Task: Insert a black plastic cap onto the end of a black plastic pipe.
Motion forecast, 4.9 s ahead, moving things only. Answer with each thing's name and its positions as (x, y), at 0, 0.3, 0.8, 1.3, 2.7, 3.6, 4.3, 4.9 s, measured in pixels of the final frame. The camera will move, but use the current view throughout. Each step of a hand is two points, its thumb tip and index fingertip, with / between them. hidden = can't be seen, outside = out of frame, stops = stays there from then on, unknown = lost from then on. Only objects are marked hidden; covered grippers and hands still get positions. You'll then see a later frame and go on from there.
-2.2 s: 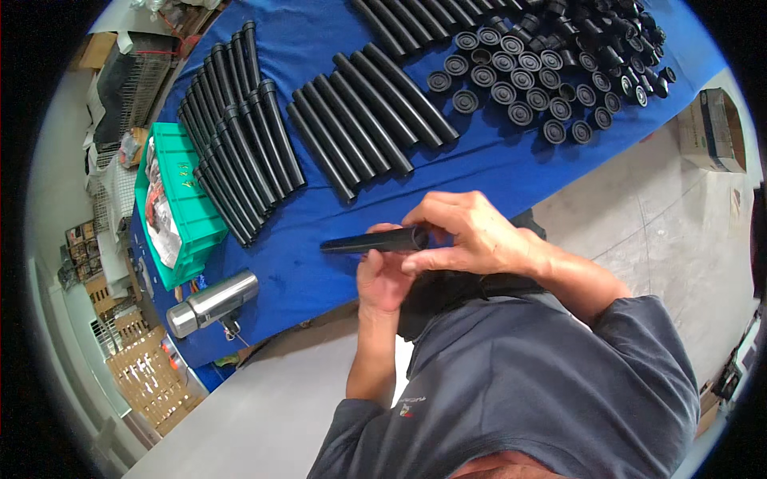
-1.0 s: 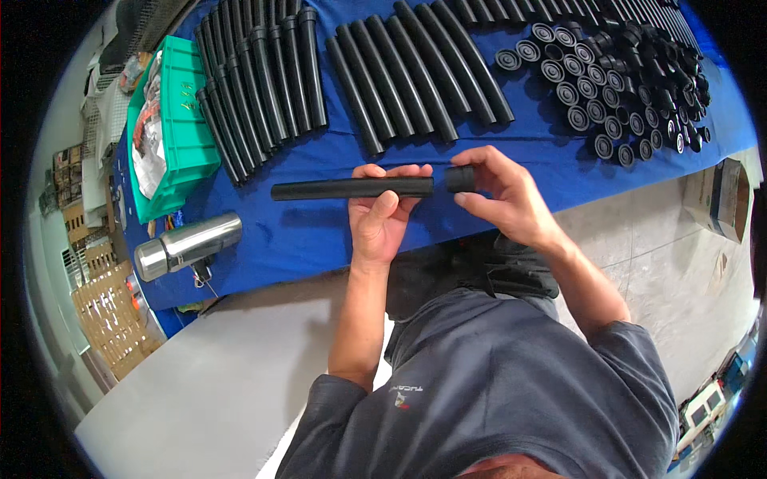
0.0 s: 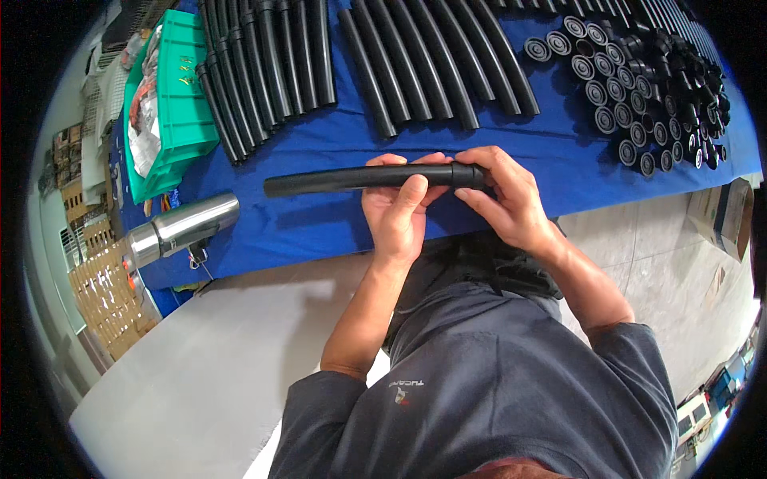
black plastic pipe: (363, 177) (382, 172) (390, 180) (383, 178) stops
black plastic cap: (470, 176) (490, 179) (493, 183) (483, 185) (483, 184) (484, 185) (483, 188) (477, 184)
left hand: (420, 179)/(402, 155) (393, 185)/(390, 144) (369, 187)/(364, 160) (366, 184)/(362, 157) (373, 187)/(368, 162) (380, 186)/(374, 158) (373, 192)/(368, 165) (370, 191)/(361, 167)
right hand: (463, 195)/(463, 158) (464, 194)/(469, 160) (473, 196)/(476, 164) (461, 195)/(465, 163) (454, 201)/(459, 167) (454, 193)/(463, 151) (456, 207)/(459, 174) (445, 201)/(450, 169)

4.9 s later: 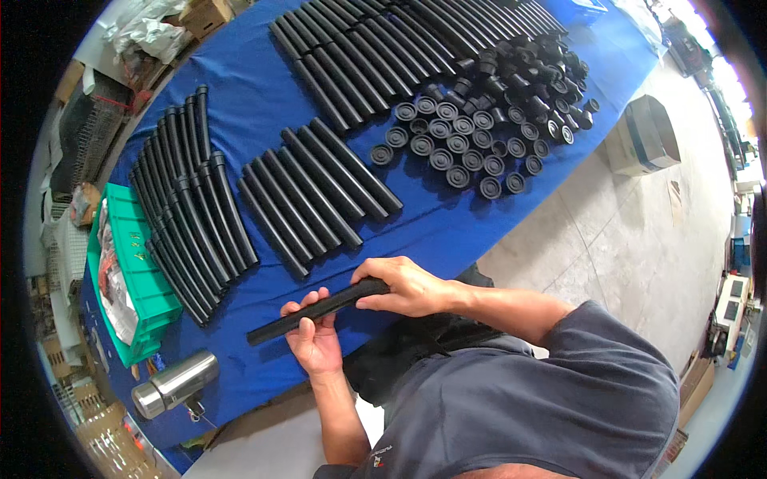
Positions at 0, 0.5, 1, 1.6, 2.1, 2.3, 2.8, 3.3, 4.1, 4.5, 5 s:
black plastic pipe: (312, 311) (311, 310) (308, 313) (289, 345) (301, 343) (200, 302) (215, 108) (214, 122) stops
black plastic cap: (375, 286) (375, 292) (368, 285) (331, 308) (330, 298) (198, 237) (215, 61) (210, 84) stops
left hand: (307, 321)/(294, 305) (309, 319)/(297, 298) (313, 321)/(299, 303) (295, 348)/(298, 334) (298, 368)/(283, 348) (215, 336)/(194, 318) (221, 95)/(213, 79) (221, 111)/(211, 99) (220, 116)/(213, 99) (220, 117)/(213, 101) (275, 110)/(261, 97)
right hand: (362, 308)/(356, 282) (364, 309)/(355, 282) (359, 298)/(354, 279) (331, 323)/(320, 309) (326, 324)/(312, 310) (328, 335)/(308, 311) (334, 335)/(316, 323) (335, 335)/(319, 326) (330, 332)/(318, 325) (331, 333)/(319, 324) (331, 339)/(322, 328)

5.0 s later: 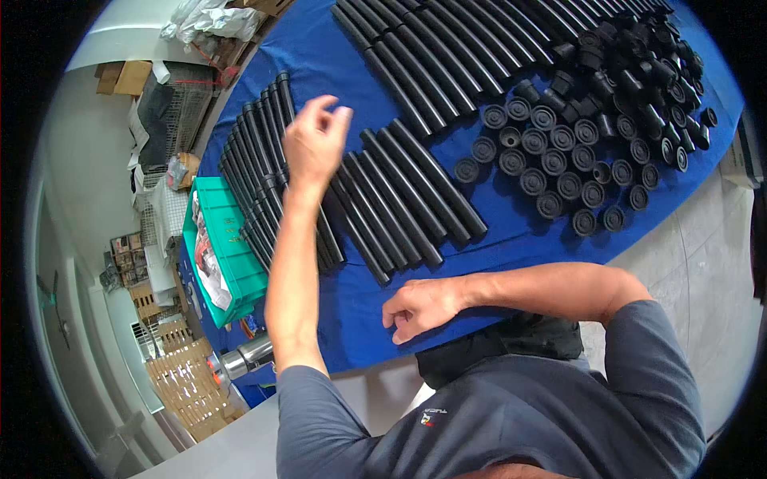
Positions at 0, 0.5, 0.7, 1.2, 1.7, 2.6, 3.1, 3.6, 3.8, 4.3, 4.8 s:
black plastic pipe: (355, 234) (355, 234) (355, 234) (355, 234) (352, 229) (350, 329) (384, 329) (379, 317) (377, 315) (370, 336) (377, 327)
black plastic cap: (466, 171) (448, 176) (351, 208) (339, 301) stops
left hand: (348, 112)/(331, 97) (455, 185)/(438, 148) (361, 209)/(344, 190) (345, 298)/(319, 287) (364, 236)/(346, 232) (353, 327)/(343, 311) (381, 334)/(367, 323) (379, 325)/(365, 311) (380, 326)/(366, 310) (352, 341)/(355, 330) (366, 336)/(377, 323)
right hand: (399, 343)/(396, 326) (404, 339)/(397, 321) (405, 338)/(398, 320) (406, 341)/(404, 324) (410, 343)/(414, 332) (408, 339)/(371, 312) (404, 341)/(379, 323) (390, 328)/(369, 309) (391, 327)/(367, 308) (409, 351)/(375, 325) (399, 336)/(374, 318)

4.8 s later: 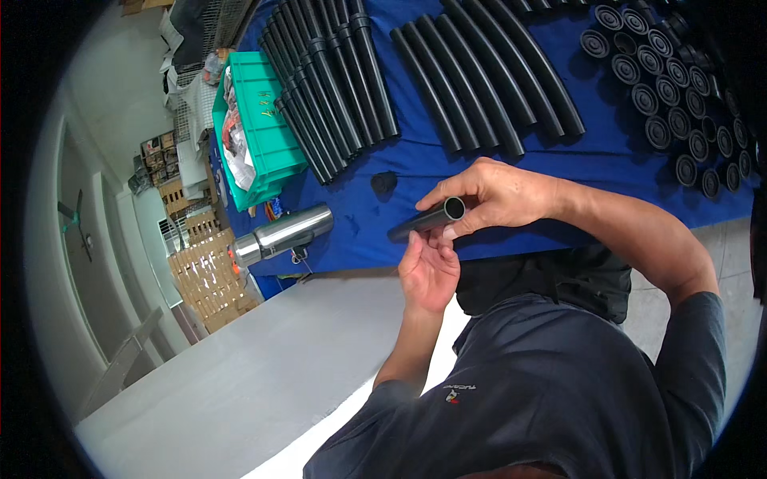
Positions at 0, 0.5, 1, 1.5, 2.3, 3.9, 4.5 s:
black plastic pipe: (427, 220) (416, 216) (417, 211) (428, 209) (378, 237) (392, 216) (402, 204)
black plastic cap: (383, 183) (385, 187) (432, 185) (444, 184) (444, 183) (462, 192) (478, 188)
left hand: (408, 230)/(424, 218) (394, 184)/(370, 165) (445, 195)/(409, 156) (441, 226)/(417, 209) (406, 233)/(401, 214) (418, 204)/(420, 193) (402, 209)/(401, 188)
right hand: (453, 237)/(426, 208) (456, 221)/(439, 196) (439, 210)/(429, 167) (439, 201)/(435, 173) (448, 204)/(435, 180) (457, 210)/(441, 186) (464, 205)/(458, 182)

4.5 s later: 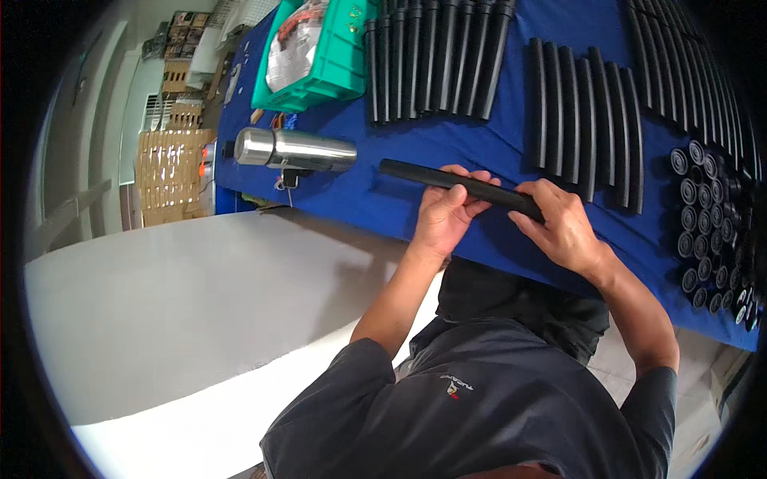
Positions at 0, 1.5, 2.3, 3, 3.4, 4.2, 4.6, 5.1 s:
black plastic cap: (535, 207) (529, 210) (510, 206) (524, 205) (522, 206) (522, 213) (514, 208) (522, 214)
left hand: (457, 188)/(462, 168) (455, 205)/(459, 179) (440, 190)/(450, 167) (433, 189)/(454, 165) (434, 194)/(444, 170) (434, 187)/(448, 165) stops
right hand: (517, 215)/(524, 193) (508, 221)/(513, 198) (501, 221)/(507, 197) (509, 218)/(512, 190) (508, 216)/(513, 193) (505, 222)/(515, 198) (503, 220)/(510, 196) (508, 221)/(519, 204)

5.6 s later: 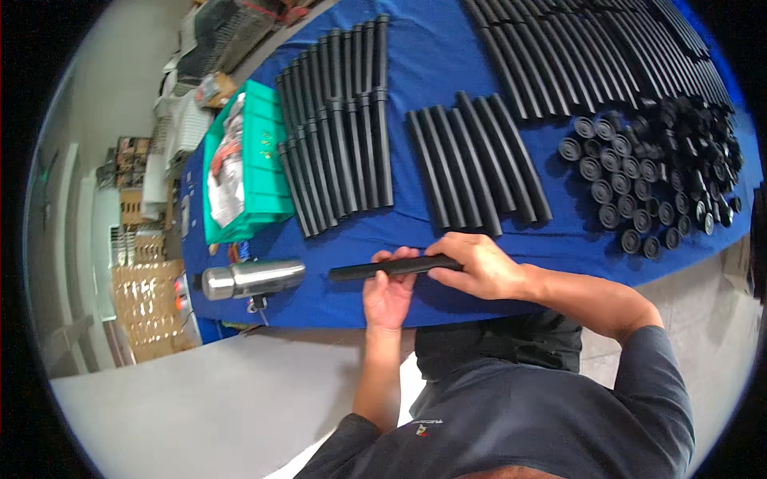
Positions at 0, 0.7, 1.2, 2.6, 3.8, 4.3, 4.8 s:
black plastic pipe: (391, 267) (398, 273) (335, 69) (347, 58) stops
black plastic cap: (449, 261) (449, 257) (340, 13) (349, 25) stops
left hand: (378, 274)/(387, 253) (388, 287)/(384, 267) (345, 55)/(328, 55) (376, 47)/(360, 46) (432, 189)/(419, 164) (435, 195)/(419, 169) (437, 196)/(418, 171)
right hand: (437, 275)/(435, 255) (435, 281)/(431, 252) (436, 305)/(426, 279) (436, 309)/(436, 297) (546, 139)/(538, 120) unknown

